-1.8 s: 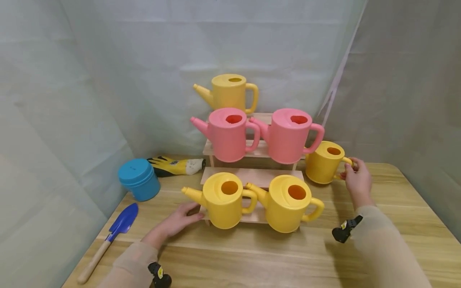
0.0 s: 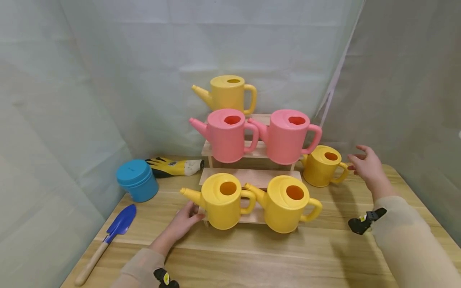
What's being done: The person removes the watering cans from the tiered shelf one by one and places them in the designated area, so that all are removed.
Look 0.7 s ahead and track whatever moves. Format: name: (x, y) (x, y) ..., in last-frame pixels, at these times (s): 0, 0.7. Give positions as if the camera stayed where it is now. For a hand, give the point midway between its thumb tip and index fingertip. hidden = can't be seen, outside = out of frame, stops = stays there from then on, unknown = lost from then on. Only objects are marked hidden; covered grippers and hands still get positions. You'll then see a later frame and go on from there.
right hand: (346, 148) (327, 101)

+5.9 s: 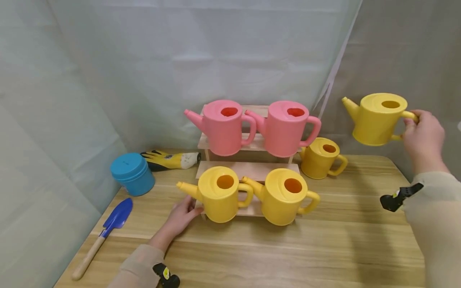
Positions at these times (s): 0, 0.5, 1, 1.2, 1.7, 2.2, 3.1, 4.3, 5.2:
yellow watering can: (378, 119) (372, 145) (367, 159) (365, 160) (359, 162) (357, 161) (354, 159) stops
right hand: (405, 114) (396, 145) (387, 161) (384, 162) (377, 166) (371, 163) (371, 161) (344, 125) (303, 122)

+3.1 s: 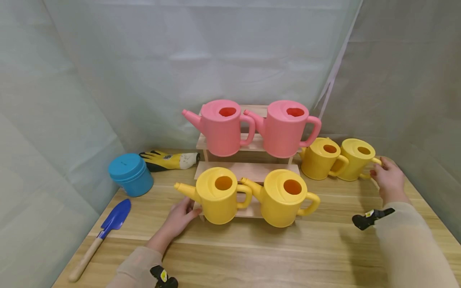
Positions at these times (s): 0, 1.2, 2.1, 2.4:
right hand: (372, 161) (344, 125) (303, 122) (302, 121)

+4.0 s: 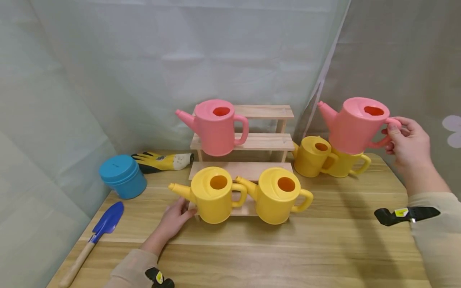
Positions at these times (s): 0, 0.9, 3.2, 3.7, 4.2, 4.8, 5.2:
pink watering can: (357, 126) (397, 137) (385, 163) (383, 161) stops
right hand: (383, 122) (422, 137) (404, 167) (400, 165) (409, 146) (360, 113) (323, 111)

